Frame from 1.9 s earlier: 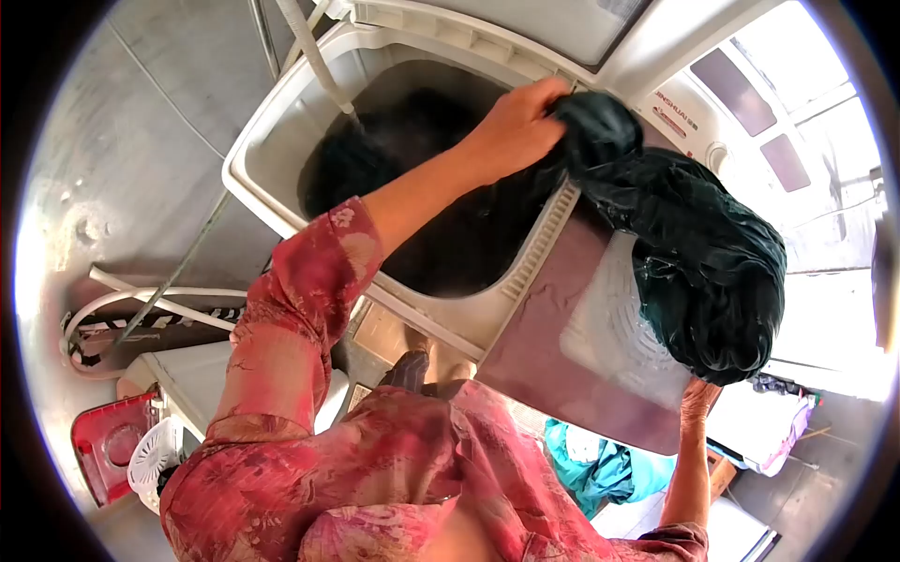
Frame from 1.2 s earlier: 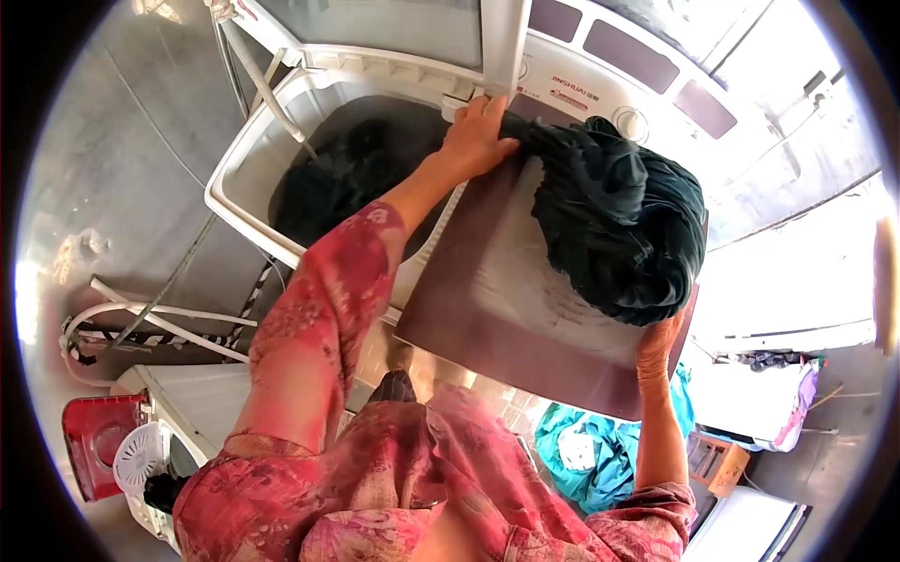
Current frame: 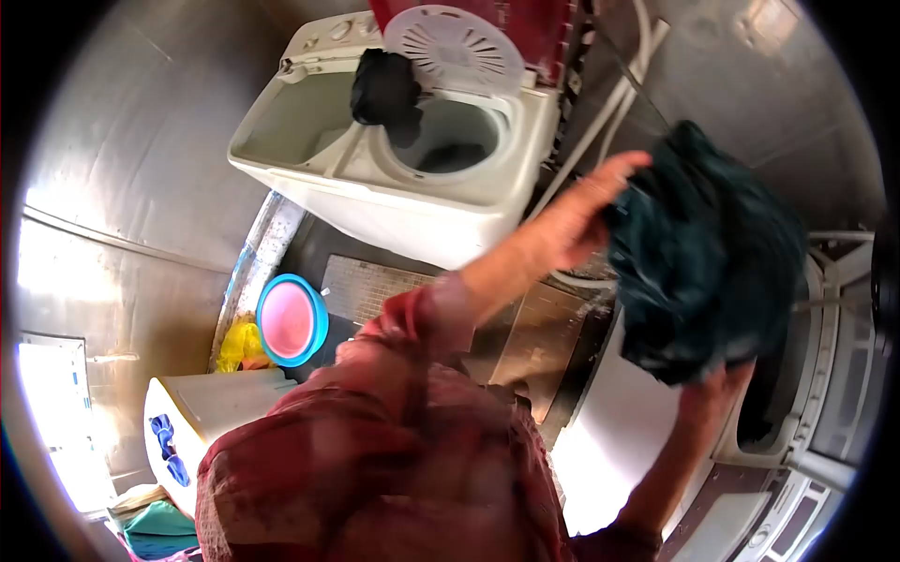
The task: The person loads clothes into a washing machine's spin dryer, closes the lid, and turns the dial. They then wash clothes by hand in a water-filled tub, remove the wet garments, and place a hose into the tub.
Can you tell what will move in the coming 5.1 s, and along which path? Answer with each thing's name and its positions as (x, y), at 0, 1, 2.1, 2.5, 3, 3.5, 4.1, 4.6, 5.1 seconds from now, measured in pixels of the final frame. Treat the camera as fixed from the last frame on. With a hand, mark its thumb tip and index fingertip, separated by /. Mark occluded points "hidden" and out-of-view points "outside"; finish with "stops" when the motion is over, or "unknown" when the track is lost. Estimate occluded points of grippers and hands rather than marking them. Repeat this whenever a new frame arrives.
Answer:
wet dark green garment: hidden hidden hidden hidden hidden hidden (790, 360) (774, 324) (778, 400)
left hand: (624, 178)/(647, 160) (448, 156)/(452, 155) (759, 399)/(764, 408) (760, 385)/(759, 390) (732, 378)/(741, 385) (759, 362)/(755, 366) (786, 355)/(791, 357) (802, 316)/(809, 306) (745, 409)/(776, 376)
right hand: (715, 354)/(744, 331) (525, 287)/(541, 266) outside outside outside outside (751, 454)/(778, 435) (729, 381)/(737, 371) (777, 417)/(781, 429)

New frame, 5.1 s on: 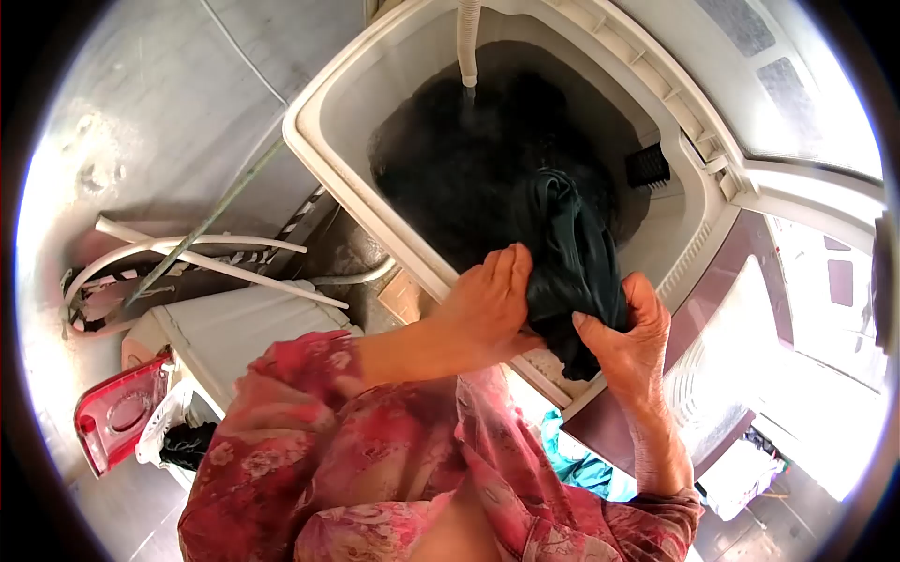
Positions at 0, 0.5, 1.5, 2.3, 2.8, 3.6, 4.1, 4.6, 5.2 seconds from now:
wet dark green garment: (570, 267) (833, 340) (726, 324) (727, 306) (696, 305) (710, 325) (708, 308) (742, 343) (728, 300)
left hand: (530, 338)/(524, 245) (763, 363)/(847, 273) (631, 110)/(626, 112) (431, 142)/(454, 109) (519, 287)/(551, 273) (593, 274)/(616, 244) (716, 271)/(718, 241) (820, 398)/(836, 363) (613, 203)/(617, 186)

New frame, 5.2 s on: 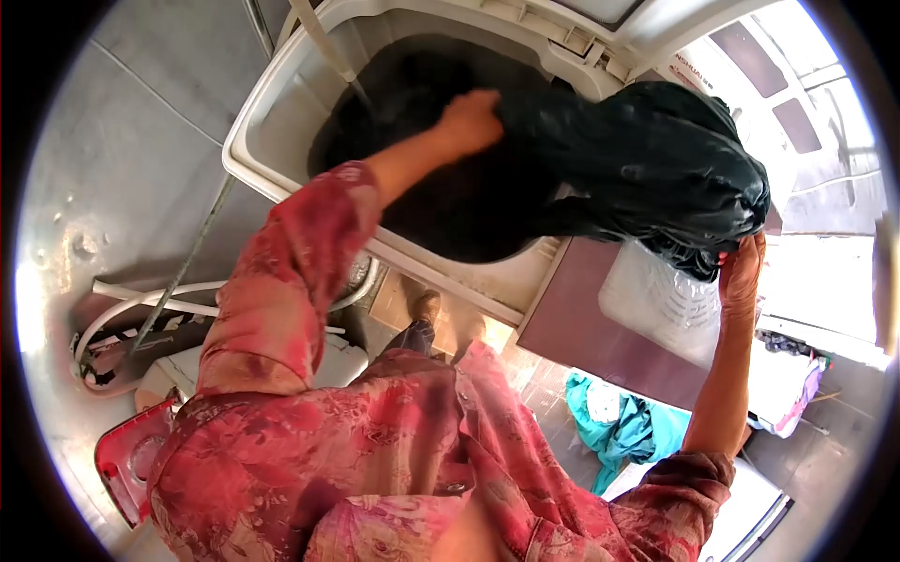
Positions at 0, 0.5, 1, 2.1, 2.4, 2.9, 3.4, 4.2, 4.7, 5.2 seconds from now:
wet dark green garment: (658, 166) (727, 208) (664, 178) (658, 175) (648, 170) (630, 151) (594, 135) (630, 138) (657, 147) (679, 150)
left hand: (506, 125)/(508, 111) (837, 196)/(865, 188) (508, 234)/(508, 222) (475, 129)/(461, 138) (399, 148)/(389, 159) (396, 155)/(417, 135) (397, 153)/(402, 142) (414, 143)/(418, 140) (617, 210)/(592, 183) (509, 129)/(480, 109)
right hand: (742, 219)/(738, 222) (766, 276)/(776, 252) (746, 192)/(744, 169) (746, 190)/(745, 168) (745, 191)/(744, 167) (447, 153)/(439, 96) (461, 132)/(473, 128) (530, 227)/(535, 193) (710, 209)/(701, 149) (730, 151)/(720, 107)

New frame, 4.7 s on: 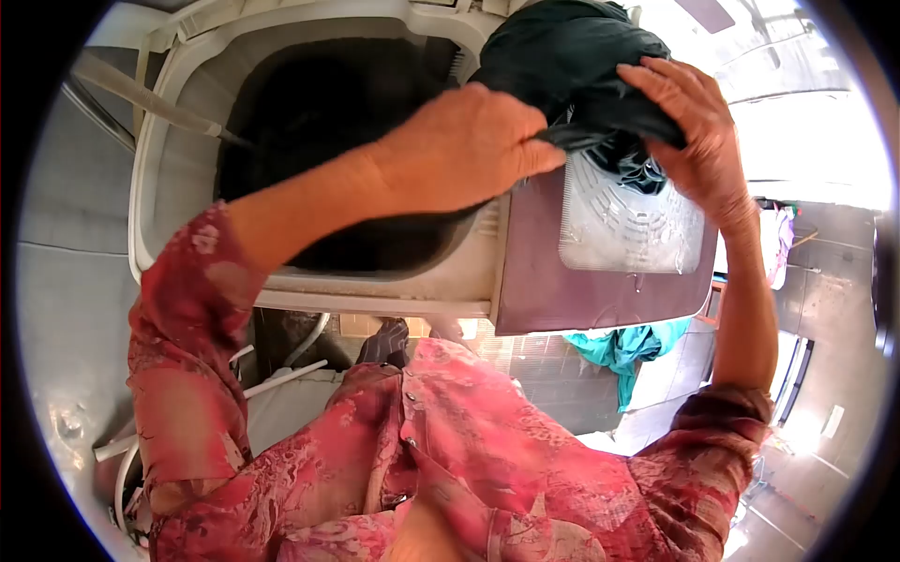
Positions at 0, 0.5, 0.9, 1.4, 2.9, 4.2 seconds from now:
wet dark green garment: (577, 81) (612, 84) (688, 87) (640, 100) (683, 107) outside
left hand: (553, 168)/(514, 146) (398, 135)/(353, 128) (468, 13)/outside (636, 230)/(599, 217) (668, 100)/(627, 57) outside
right hand: (649, 125)/(626, 68) (659, 62)/(639, 18) (755, 63)/(745, 26) (681, 106)/(680, 48) (711, 161)/(712, 121) (308, 559)/outside

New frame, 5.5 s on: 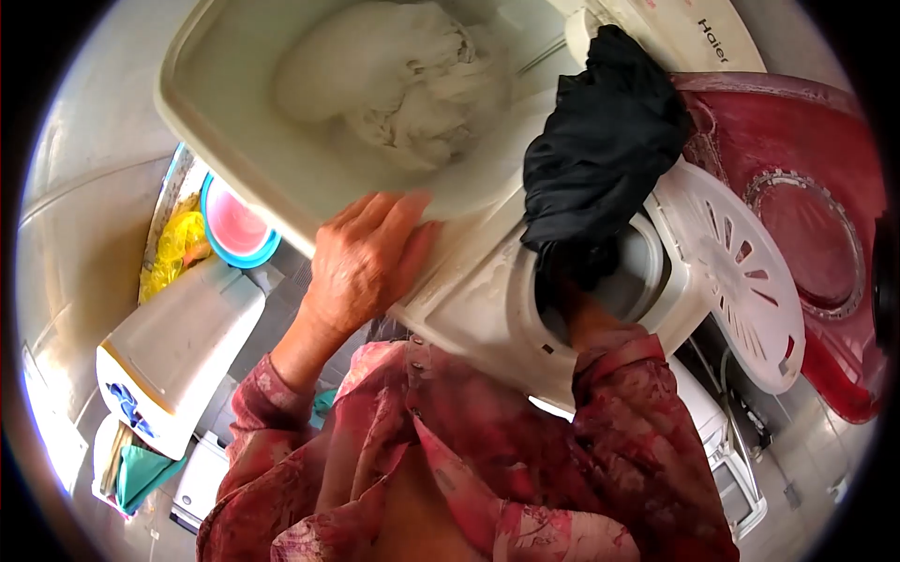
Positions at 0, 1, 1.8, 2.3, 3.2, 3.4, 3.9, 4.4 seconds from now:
wet dark green garment: (577, 267) (554, 272) (588, 256) (580, 244) hidden hidden hidden hidden
left hand: (422, 226)/(422, 201) (426, 225)/(427, 208) (425, 228)/(415, 210) (501, 226)/(489, 130) (674, 353)/(697, 326) (675, 481)/(689, 473) (662, 462)/(661, 464) (638, 435)/(639, 432)
right hand: (553, 222)/(556, 204) (561, 161)/(575, 140) (540, 195)/(543, 176) (524, 203)/(525, 190) (593, 501)/(599, 499) (587, 535)/(591, 535) (571, 538)/(579, 537) (574, 537)/(577, 536)

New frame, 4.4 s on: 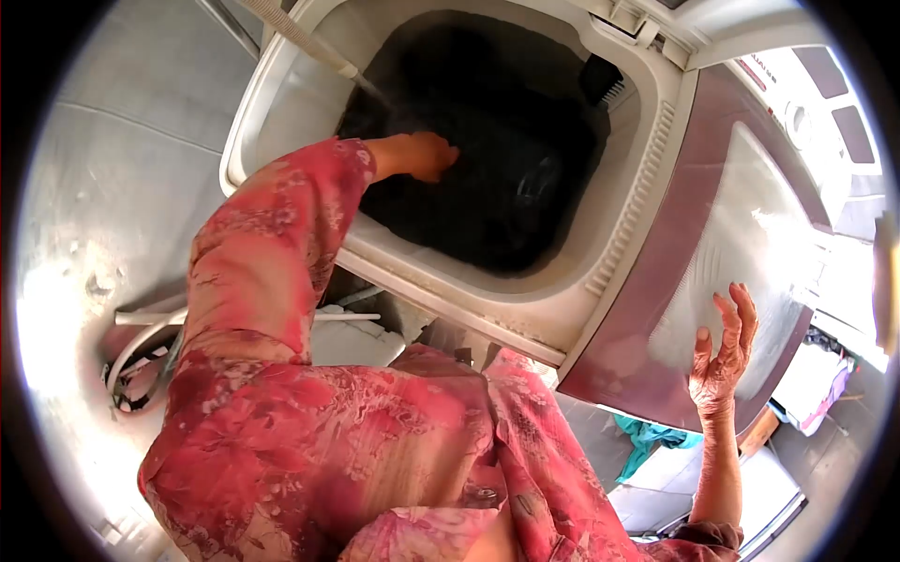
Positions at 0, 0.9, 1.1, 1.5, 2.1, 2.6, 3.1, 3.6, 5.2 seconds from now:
wet greenish-black garment: hidden (386, 258) (373, 217) (384, 182) (415, 154) (458, 182) hidden (707, 170) (772, 176)
left hand: (437, 181)/(445, 163) (382, 239)/(404, 222) (278, 229)/(296, 201) (309, 179)/(309, 163) (306, 166)/(311, 141) (491, 264)/(488, 230) (853, 335)/(809, 267) (550, 208)/(554, 178) unknown
right hand: (707, 324)/(718, 296) (568, 261)/(559, 205) (456, 207)/(447, 175) (449, 256)/(475, 238) (507, 141)/(508, 118) (441, 244)/(467, 212) unknown

